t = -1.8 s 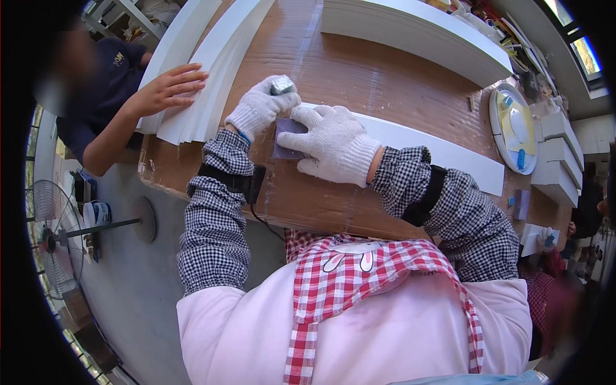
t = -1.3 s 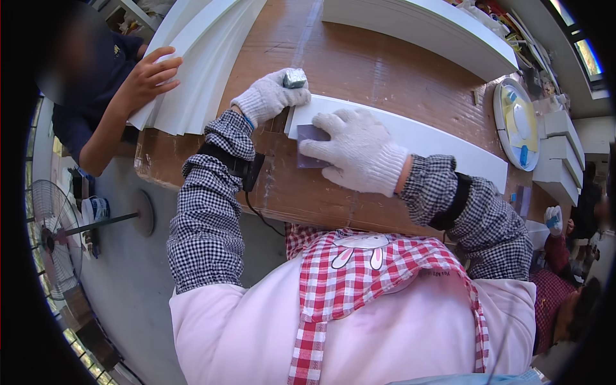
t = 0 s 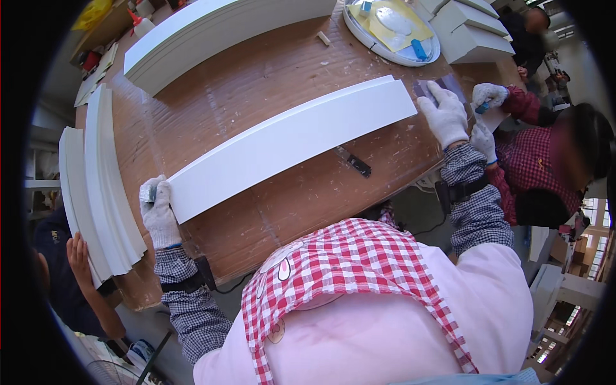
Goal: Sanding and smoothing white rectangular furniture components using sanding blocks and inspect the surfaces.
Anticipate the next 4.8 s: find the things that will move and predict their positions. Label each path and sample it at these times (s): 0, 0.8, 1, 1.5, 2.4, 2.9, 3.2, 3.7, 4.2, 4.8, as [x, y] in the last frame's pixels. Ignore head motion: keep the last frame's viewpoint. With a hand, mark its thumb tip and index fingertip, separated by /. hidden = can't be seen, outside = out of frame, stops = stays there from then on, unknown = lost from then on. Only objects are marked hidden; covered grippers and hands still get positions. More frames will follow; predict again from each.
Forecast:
purple sanding block: [426, 92] [414, 95] stops
blue filler stick with white tip: [148, 194] [164, 245] [172, 234] [172, 233] [171, 231] [180, 229] [175, 232] [172, 233] [164, 229] [316, 184]
left hand: [162, 184]/[158, 179] [172, 243]/[158, 239] [182, 231]/[162, 228] [181, 229]/[162, 227] [178, 227]/[160, 225] [186, 224]/[168, 222] [183, 224]/[165, 225] [179, 227]/[162, 227] [178, 226]/[158, 220] [283, 196]/[269, 129]
right hand: [419, 100]/[429, 82] [300, 154]/[287, 118] [299, 154]/[287, 118] [299, 154]/[286, 118] [304, 153]/[287, 117] [298, 154]/[287, 118] unknown

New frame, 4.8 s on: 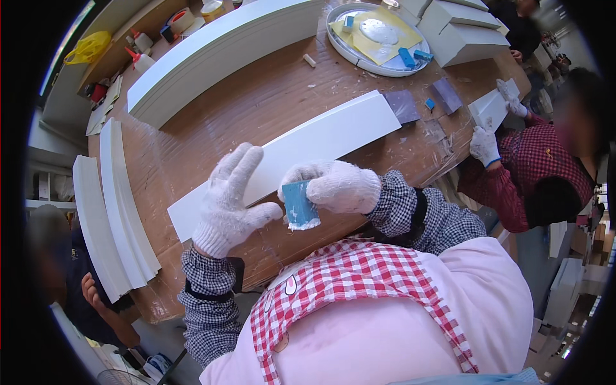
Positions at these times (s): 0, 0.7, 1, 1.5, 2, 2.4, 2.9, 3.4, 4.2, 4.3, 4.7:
purple sanding block: [402, 106] [402, 106] [402, 106] [402, 106] [399, 101] [310, 123] [380, 119] [403, 98] [191, 240] [206, 214] [192, 227]
blue filler stick with white tip: [300, 205] [352, 195] [337, 187] [216, 202] [219, 200] [190, 214] [204, 208] [220, 206] [292, 220] [281, 234] [136, 220]
long white board: [289, 158] [289, 153] [293, 158] [289, 159] [283, 160] [271, 168] [274, 169] [283, 164] [185, 199] [196, 215] [277, 159]
left hand: [276, 216]/[257, 157] [234, 193]/[224, 172] [290, 209]/[263, 163] [231, 199]/[217, 176] [229, 199]/[212, 183] [211, 204]/[192, 189] [218, 201]/[201, 188] [231, 201]/[212, 188] [290, 224]/[281, 209] [284, 228]/[276, 215] [150, 212]/[149, 199]
right hand: [308, 193]/[284, 195] [360, 178]/[323, 175] [336, 171]/[309, 175] [395, 117]/[407, 88] [398, 115]/[400, 96] [314, 153]/[307, 117] [368, 137]/[368, 109] [395, 109]/[399, 85] [206, 236]/[190, 244] [221, 217]/[203, 227] [212, 232]/[193, 232]

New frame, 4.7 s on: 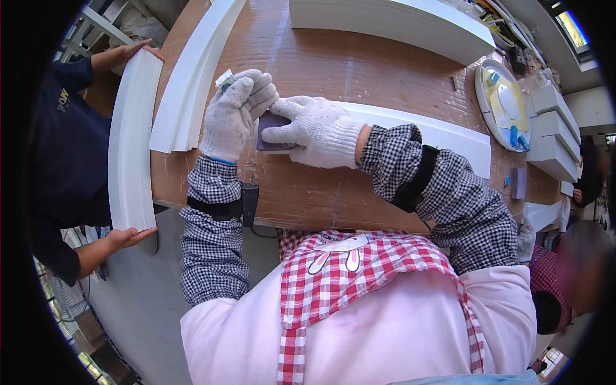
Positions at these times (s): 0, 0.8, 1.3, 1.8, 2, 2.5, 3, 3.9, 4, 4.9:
purple sanding block: [275, 133] [497, 181] stops
blue filler stick with white tip: [226, 82] [328, 135] [409, 196] [451, 176] [405, 173] [415, 176] [361, 192] [381, 143] [436, 157] [485, 169]
long white board: [385, 121] [385, 121] [385, 121] [385, 121] [385, 121] [385, 121] [385, 121] [385, 121] [385, 121] [184, 33]
left hand: [251, 86]/[258, 75] [358, 148]/[353, 111] [405, 208]/[424, 159] [334, 156]/[345, 108] [334, 156]/[345, 108] [333, 153]/[342, 108] [338, 156]/[345, 110] [336, 153]/[344, 107] [334, 157]/[343, 108] [178, 101]/[151, 83]
right hand: [294, 151]/[273, 138] [490, 185]/[506, 172] [424, 197]/[406, 179] [445, 182]/[455, 167] [399, 178]/[407, 161] [410, 182]/[416, 167] [367, 197]/[370, 187] [404, 143]/[380, 133] [456, 164]/[438, 151] [498, 181]/[482, 158]

